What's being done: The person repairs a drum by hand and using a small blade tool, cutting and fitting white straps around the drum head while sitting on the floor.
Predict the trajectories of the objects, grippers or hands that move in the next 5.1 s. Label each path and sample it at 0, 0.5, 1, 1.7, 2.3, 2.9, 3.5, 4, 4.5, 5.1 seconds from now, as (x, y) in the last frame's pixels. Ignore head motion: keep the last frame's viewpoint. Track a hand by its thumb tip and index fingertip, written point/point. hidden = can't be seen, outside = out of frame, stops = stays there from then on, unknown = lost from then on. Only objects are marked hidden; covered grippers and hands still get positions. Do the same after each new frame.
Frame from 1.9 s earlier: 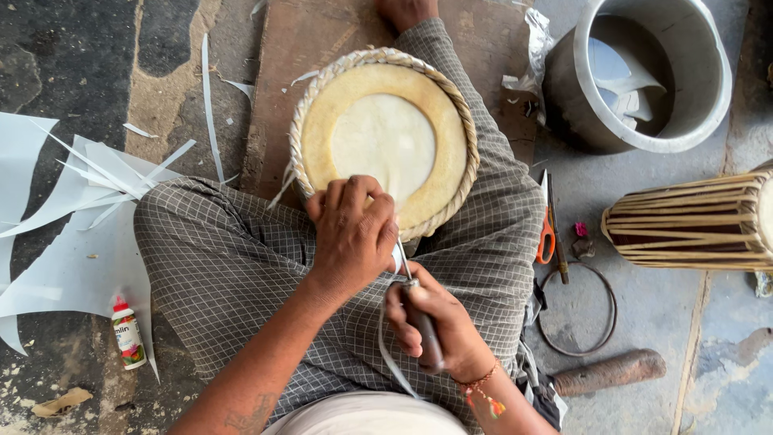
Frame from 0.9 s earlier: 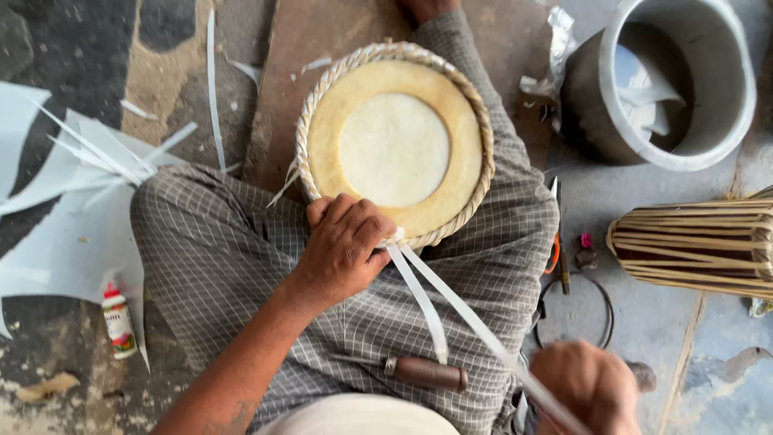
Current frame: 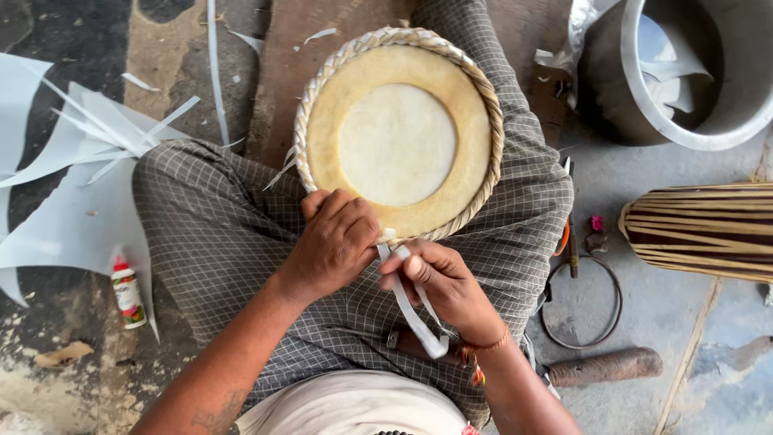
metal drum with braided rim: (397, 138) (399, 144) (397, 146) (400, 105) (394, 88) (393, 89) (390, 87) (400, 128) (410, 140) (416, 139)
wooden-handled awl: (411, 343) (411, 343) (411, 343) (416, 352) (473, 194) (447, 182) (432, 216) (421, 265) stops
white lacing strap: (407, 308) (407, 308) (430, 268) outside outside outside outside outside (508, 316) (407, 189)
white lacing strap: (423, 296) (408, 276) (473, 44) (402, 29) (400, 107) stops
left hand: (384, 246)/(375, 236) (377, 251)/(376, 240) (428, 183)/(399, 166) (434, 75)/(400, 81) (448, 119)/(403, 72) (444, 101)/(393, 68) (431, 129)/(396, 118) (420, 210)/(422, 208) (423, 216)/(414, 211) (435, 235)/(430, 203)
right hand: (410, 258)/(389, 274) (429, 294)/(416, 314) (597, 240)/(632, 190) (423, 384)/(412, 341) (462, 217)/(482, 164) (433, 196)/(447, 152) (452, 201)/(411, 180) (484, 233)/(435, 255) (568, 388)/(545, 389) (439, 229)/(440, 217)

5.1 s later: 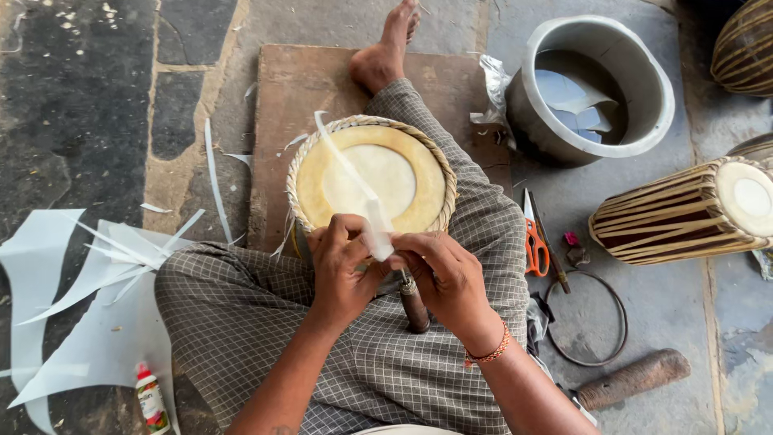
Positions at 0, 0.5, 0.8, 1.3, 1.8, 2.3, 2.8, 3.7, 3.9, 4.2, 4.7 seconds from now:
metal drum with braided rim: (371, 190) (372, 186) (370, 186) (368, 183) (364, 174) (366, 174) (358, 171) (369, 156) (372, 168) (370, 179) (362, 179)
wooden-handled awl: (412, 302) (412, 302) (412, 302) (409, 285) (400, 236) (465, 387) (446, 381) (446, 381) (446, 381) (399, 393) (408, 414)
white lacing strap: (378, 232) (335, 222) (336, 225) (346, 231) (342, 158) (402, 219) (385, 199) (396, 224) (390, 213) (415, 267) (406, 260)
left hand: (405, 261)/(394, 236) (390, 239)/(382, 235) (390, 243)/(380, 237) (404, 245)/(392, 238) (379, 178)/(370, 159) (390, 203)/(392, 186) (384, 207)/(375, 187) (378, 188)/(381, 174) (385, 193)/(385, 177) (391, 203)/(373, 183) (376, 203)/(364, 182)
right hand: (406, 255)/(402, 244) (421, 243)/(432, 217) (423, 251)/(428, 229) (396, 299)/(410, 276) (399, 265)/(409, 220) (452, 401)/(448, 379) (392, 219)/(412, 219) (402, 241)/(402, 247) (378, 245)/(389, 246) (414, 402)/(414, 375) (419, 389)/(394, 352)

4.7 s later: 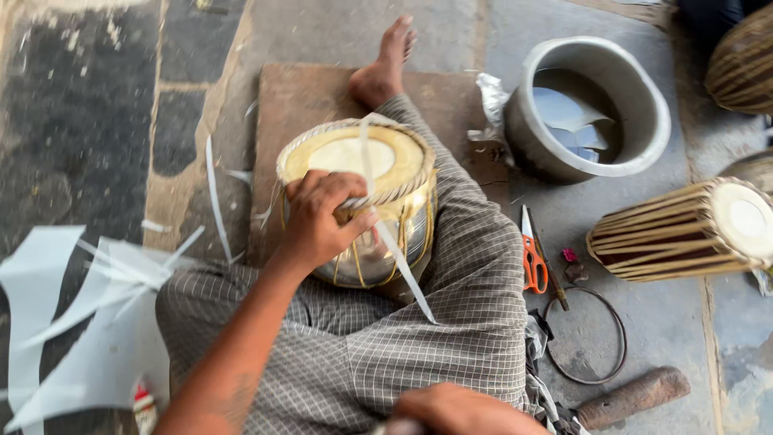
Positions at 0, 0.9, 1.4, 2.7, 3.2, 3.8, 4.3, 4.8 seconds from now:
metal drum with braided rim: (359, 196) (368, 202) (365, 199) (356, 181) (349, 179) (349, 172) (359, 193) (367, 196)
wooden-handled awl: (405, 427) hidden hidden (420, 255) (411, 259) (398, 259) (412, 315) (403, 320)
left hand: (372, 218)/(360, 198) (362, 249)/(361, 231) (364, 244)/(357, 230) (391, 208)/(366, 179) (395, 198)/(357, 176) (385, 186)/(350, 178) (390, 229)/(379, 224) (384, 252)/(378, 251)
right hand: (414, 399)/(391, 364) (372, 59)/(402, 18) (377, 64)/(398, 22) (420, 277)/(426, 233) (412, 258)/(410, 231) (403, 252)/(384, 229) (390, 314)/(401, 256) (433, 289)/(426, 265)

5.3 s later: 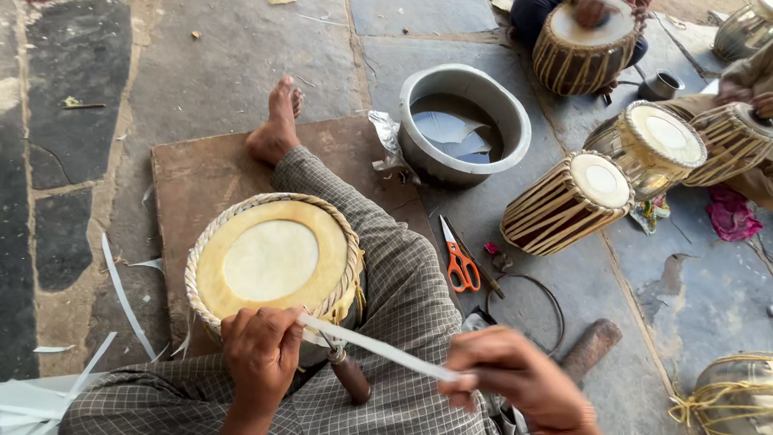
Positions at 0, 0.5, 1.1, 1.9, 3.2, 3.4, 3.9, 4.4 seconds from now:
metal drum with braided rim: (275, 271) (274, 273) (264, 272) (267, 271) (261, 270) (254, 263) (254, 246) (259, 261)
wooden-handled awl: (347, 372) (347, 372) (347, 372) (347, 372) (347, 372) (339, 365) outside outside
white lacing strap: (380, 349) (262, 301) (256, 314) (257, 309) (264, 303) (254, 273) (299, 283) (316, 305)
left hand: (304, 320)/(299, 309) (318, 328)/(298, 308) (303, 318)/(294, 317) (307, 322)/(297, 321) (313, 309)/(301, 306) (297, 282)/(284, 277) (279, 260)/(272, 250) (294, 287)/(291, 280)
right hand: (454, 382)/(449, 396) (315, 314)/(303, 307) (334, 299)/(338, 271) (334, 302)/(331, 289) (332, 306)/(331, 287) (323, 370)/(313, 339) outside (337, 346)/(346, 342)

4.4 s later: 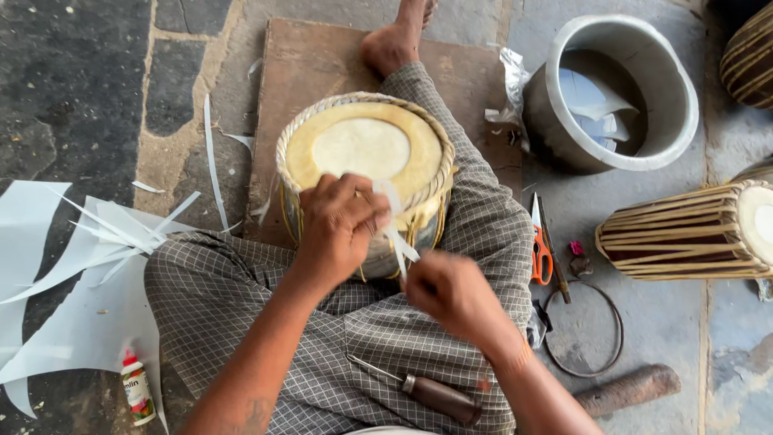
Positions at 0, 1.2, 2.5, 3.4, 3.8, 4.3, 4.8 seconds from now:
metal drum with braided rim: (365, 178) (375, 167) (386, 202) (384, 197) (387, 197) (382, 192) (382, 192)
wooden-handled awl: (432, 394) (432, 394) (563, 214) (404, 203) (410, 205) (398, 199) (398, 199)
white lacing strap: hidden hidden hidden hidden hidden (372, 310) (379, 336)
white lacing strap: (397, 242) (419, 240) (388, 304) stops
left hand: (390, 216)/(389, 208) (392, 209)/(394, 207) (388, 275)/(394, 257) (378, 257)/(367, 245) (364, 284)/(355, 273) (379, 335)/(374, 344) (358, 322)/(362, 325)
right hand: (407, 290)/(416, 290) (420, 250)/(418, 256) (584, 219)/(550, 205) (398, 189)/(390, 195) (399, 191)/(428, 158) (370, 377)/(375, 333) (421, 331)/(414, 338)

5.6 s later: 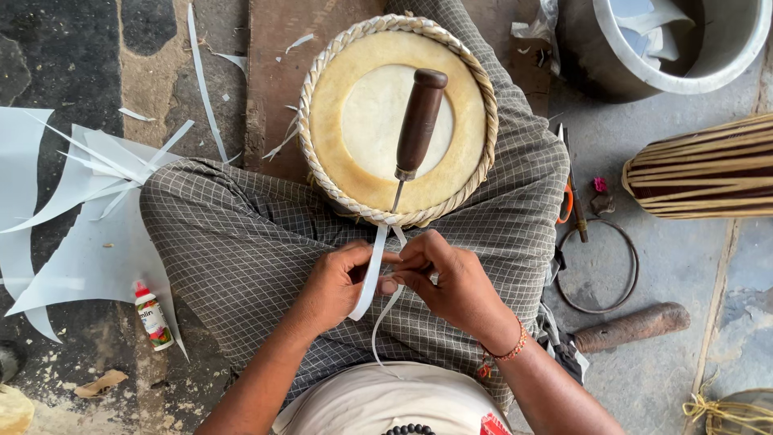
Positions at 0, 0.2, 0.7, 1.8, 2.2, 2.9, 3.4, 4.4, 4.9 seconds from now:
metal drum with braided rim: (396, 121) (396, 121) (396, 121) (396, 121) (405, 119) (408, 106) (419, 96) (402, 118) (399, 130)
wooden-handled awl: (417, 130) (417, 130) (417, 130) (417, 130) (416, 105) (457, 317) (457, 317) (457, 317) (523, 326)
white lacing strap: (371, 275) (373, 274) (373, 260) (380, 261) (392, 260) (424, 172) (439, 151) (422, 135) (422, 139)
left hand: (396, 287)/(398, 259) (389, 274)/(393, 257) (375, 234)/(376, 230) (385, 231)/(370, 226) (404, 232)/(418, 219) (392, 198)/(406, 183) (419, 181)/(426, 172) (414, 211)/(423, 195) (394, 229)/(403, 211)
right hand: (398, 277)/(407, 257) (398, 267)/(399, 250) (370, 282)/(358, 290) (443, 159)/(461, 145) (408, 94)/(439, 45) (443, 268)/(439, 248) (436, 130)/(451, 126) (437, 23)/(457, 23) (382, 255)/(376, 240)

